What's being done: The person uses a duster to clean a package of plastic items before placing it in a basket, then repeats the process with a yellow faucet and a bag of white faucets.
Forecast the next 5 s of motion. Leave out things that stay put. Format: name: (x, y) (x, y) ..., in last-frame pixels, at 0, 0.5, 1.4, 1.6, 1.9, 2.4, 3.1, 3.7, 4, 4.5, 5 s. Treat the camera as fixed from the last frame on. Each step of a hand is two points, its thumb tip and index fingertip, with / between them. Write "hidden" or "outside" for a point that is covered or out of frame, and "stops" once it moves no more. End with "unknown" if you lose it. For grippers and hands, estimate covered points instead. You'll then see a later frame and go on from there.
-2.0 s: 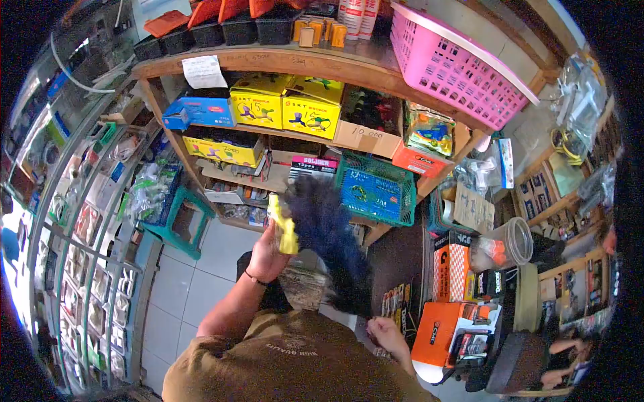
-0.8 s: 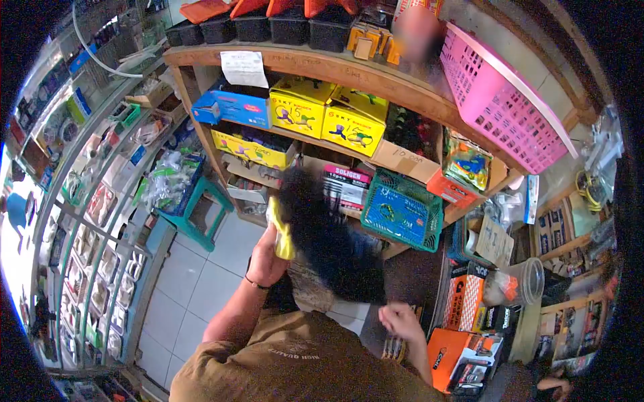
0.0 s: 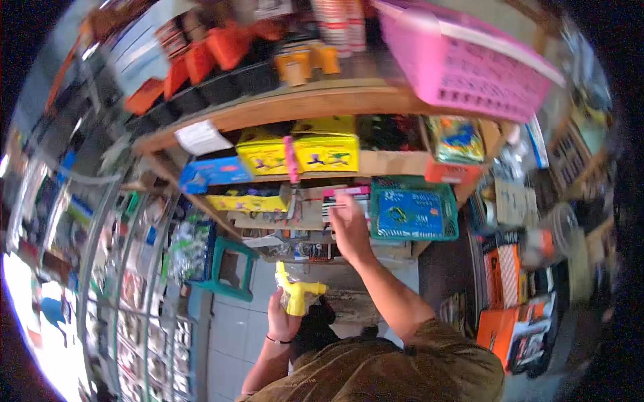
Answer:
black feather duster with pink handle: (289, 143) (289, 143) (289, 143) (289, 143) (289, 143) (289, 143) (289, 143) (256, 156) (274, 274) (262, 303) (207, 300)
yellow faucet in clear wrapper: (296, 289) (407, 207) (460, 101) (457, 109) (459, 114) (460, 116) hidden hidden hidden hidden hidden
left hand: (279, 287)/(295, 280) (422, 216)/(414, 191) (456, 122)/(452, 109) (442, 132)/(443, 118) (445, 138)/(445, 125) (384, 236)/(386, 225) (263, 350)/(262, 345) (180, 293)/(181, 291) (180, 266)/(187, 269) (179, 259)/(186, 263) (189, 281)/(191, 277)
right hand: (328, 208)/(336, 195) (429, 221)/(440, 202) (464, 136)/(471, 126) (465, 133)/(469, 136) (466, 143)/(471, 136) (426, 233)/(433, 233) (338, 206)/(333, 210) (254, 187)/(257, 190) (268, 303)/(268, 309) (261, 347)/(259, 350) (215, 324)/(217, 321)

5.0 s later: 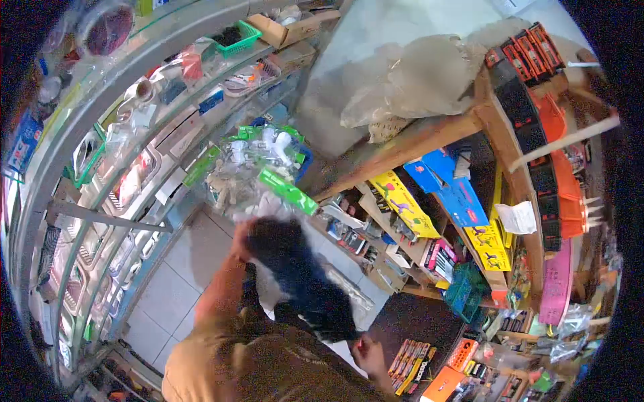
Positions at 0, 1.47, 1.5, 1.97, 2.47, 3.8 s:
black feather duster with pink handle: (312, 291) (329, 294) (347, 280) (322, 302) (312, 302) (349, 264)
white faucet bag with green header: (277, 201) (352, 254) (322, 280) (339, 260) (346, 258) (298, 252)
left hand: (261, 231)/(263, 223) (272, 247)/(287, 247) (272, 260)/(320, 257) (261, 252)/(293, 250) (262, 244)/(300, 250) (295, 260)/(295, 234)
right hand: (353, 345)/(356, 342) (360, 347)/(367, 348) (361, 345)/(367, 347) (358, 349)/(365, 349) (352, 352)/(357, 352) (367, 324)/(372, 328)

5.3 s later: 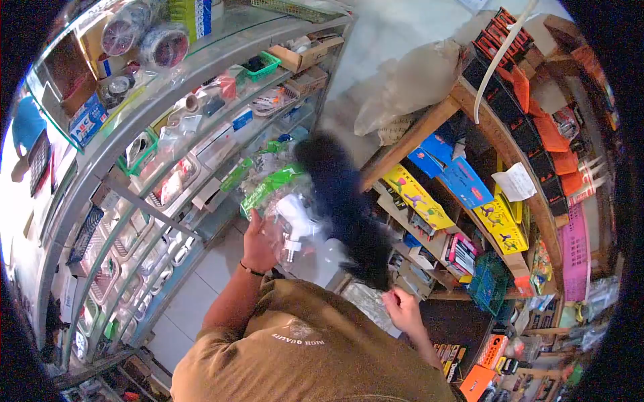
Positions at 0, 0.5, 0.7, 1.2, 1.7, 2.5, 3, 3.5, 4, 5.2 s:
black feather duster with pink handle: (354, 229) (343, 231) (322, 252) (306, 254) (278, 178) (231, 31) stops
white faucet bag with green header: (290, 213) (274, 215) (261, 226) (247, 232) (237, 266) (234, 259) (418, 192) (476, 171) (482, 164) hidden
open blue cardboard box: (465, 184) (465, 184) (465, 184) (465, 184) (465, 184) (465, 184) (465, 184) (462, 203) (452, 192) (455, 187)
left hand: (258, 213)/(285, 207) (246, 214)/(269, 203) (233, 220)/(256, 211) (224, 230)/(243, 223) (206, 275)/(224, 263) (199, 271)/(220, 259) (407, 181)/(412, 179) (481, 154)/(479, 161) (442, 160)/(444, 161) (260, 244)/(258, 243)
right hand: (382, 297)/(389, 301) (377, 299)/(382, 305) (372, 300)/(378, 304) (357, 294)/(359, 293) (285, 216)/(286, 226) (245, 88)/(260, 80) (468, 197)/(478, 189) (468, 205)/(475, 196) (471, 201)/(478, 198) (300, 167)/(311, 157)

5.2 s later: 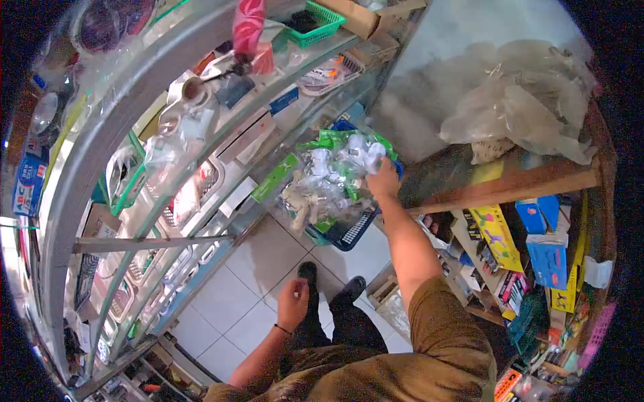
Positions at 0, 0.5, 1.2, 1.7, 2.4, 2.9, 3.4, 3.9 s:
white faucet bag with green header: (373, 156) (389, 216) (600, 278) (573, 253) hidden hidden hidden hidden
white faucet bag with green header: hidden hidden hidden hidden hidden (353, 150) (349, 157) (331, 179)
left hand: (306, 286)/(304, 282) (349, 233)/(352, 223) (571, 281)/(585, 263) (560, 260)/(566, 250) (415, 261)/(420, 244) (284, 273)/(283, 266) (301, 230)/(297, 225) (312, 216)/(313, 185)
right hand: (366, 177)/(381, 163) (395, 257)/(405, 235) (578, 294)/(587, 288) (573, 251)/(575, 242) (477, 284)/(476, 275) (354, 170)/(367, 148) (357, 161)/(363, 154) (338, 231)/(335, 210)

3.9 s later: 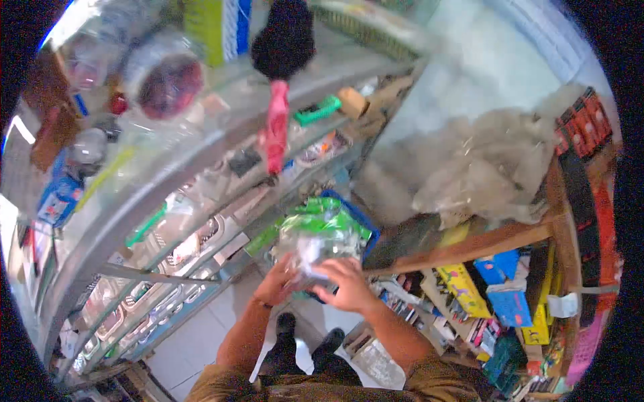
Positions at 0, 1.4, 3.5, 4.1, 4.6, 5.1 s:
black feather duster with pink handle: (281, 65) (413, 349) (370, 358) (411, 354) (405, 358) (424, 351)
white faucet bag with green header: (317, 246) (446, 313) (393, 347) (390, 342) (394, 364) (420, 366)
left hand: (300, 273)/(302, 248) (424, 337)/(422, 306) (373, 370)/(368, 344) (370, 363)/(361, 336) (383, 354)/(399, 343) (397, 367)/(425, 341)
right hand: (320, 285)/(318, 269) (436, 394)/(437, 399) (417, 391)/(425, 386) (430, 394)/(428, 395) (430, 401)/(432, 398) outside

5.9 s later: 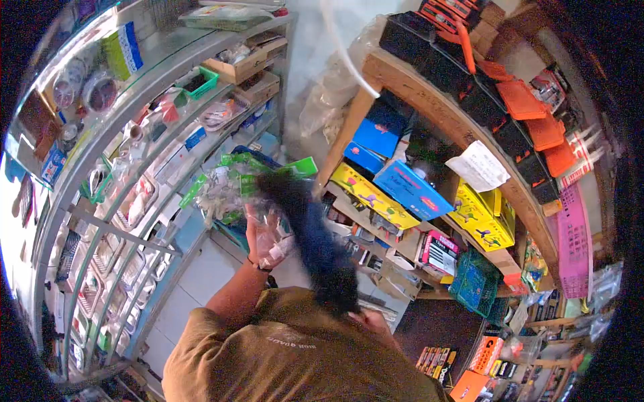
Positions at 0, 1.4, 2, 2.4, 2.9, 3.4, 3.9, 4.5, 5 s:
black feather duster with pink handle: (322, 256) (362, 243) (499, 211) (494, 214) (494, 214) (494, 214) (494, 214) hidden hidden
white faucet bag with green header: (277, 216) (290, 212) (395, 243) (436, 232) (438, 168) (422, 163) hidden hidden hidden
open blue cardboard box: (413, 190) (413, 190) (413, 190) (413, 190) (413, 190) (419, 195) (407, 186) (397, 184) (397, 184)
left hand: (250, 205)/(282, 190) (261, 207)/(298, 191) (357, 223)/(397, 219) (399, 202)/(430, 211) (421, 166)/(426, 158) (416, 187)/(427, 177) (393, 200)/(407, 192) (232, 211)/(230, 205) (238, 203)/(234, 197)
right hand: (345, 316)/(354, 318) (398, 305)/(400, 321) (506, 226)/(504, 220) (438, 273)/(452, 244) (453, 185)/(452, 165) (438, 143)/(446, 144) (419, 186)/(428, 167) (248, 195)/(251, 180) (255, 185)/(256, 176)

